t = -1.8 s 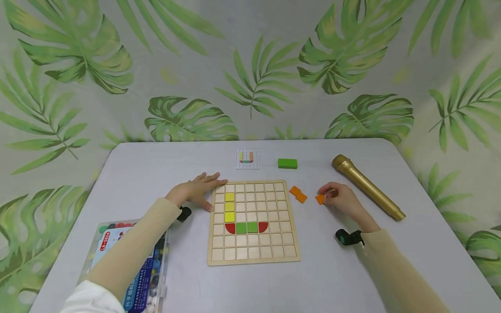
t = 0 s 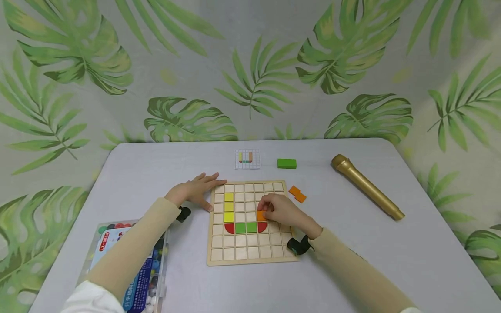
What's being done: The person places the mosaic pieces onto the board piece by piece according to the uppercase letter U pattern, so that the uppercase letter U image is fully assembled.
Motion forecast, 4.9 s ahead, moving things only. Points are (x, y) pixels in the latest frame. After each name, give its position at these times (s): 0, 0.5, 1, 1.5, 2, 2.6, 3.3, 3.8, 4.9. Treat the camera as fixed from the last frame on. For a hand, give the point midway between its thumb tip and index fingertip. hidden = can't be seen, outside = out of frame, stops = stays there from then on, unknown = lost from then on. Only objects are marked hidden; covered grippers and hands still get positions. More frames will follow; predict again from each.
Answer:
orange square tile: (301, 197) (301, 197) (301, 197) (301, 197) (300, 197) (283, 198) (260, 205) stops
right hand: (265, 212) (263, 213) (283, 191) (307, 187) (303, 195) (287, 195) (264, 202) (283, 183) (297, 190)

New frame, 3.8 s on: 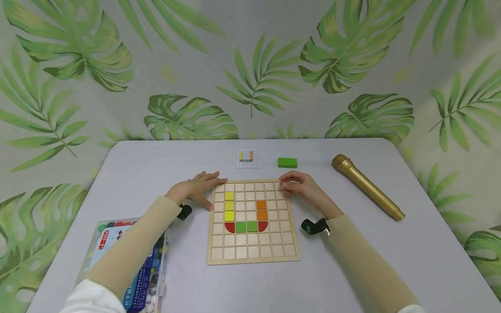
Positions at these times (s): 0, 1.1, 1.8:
orange square tile: hidden (295, 190) (269, 189)
right hand: (284, 182) (298, 190) (273, 185)

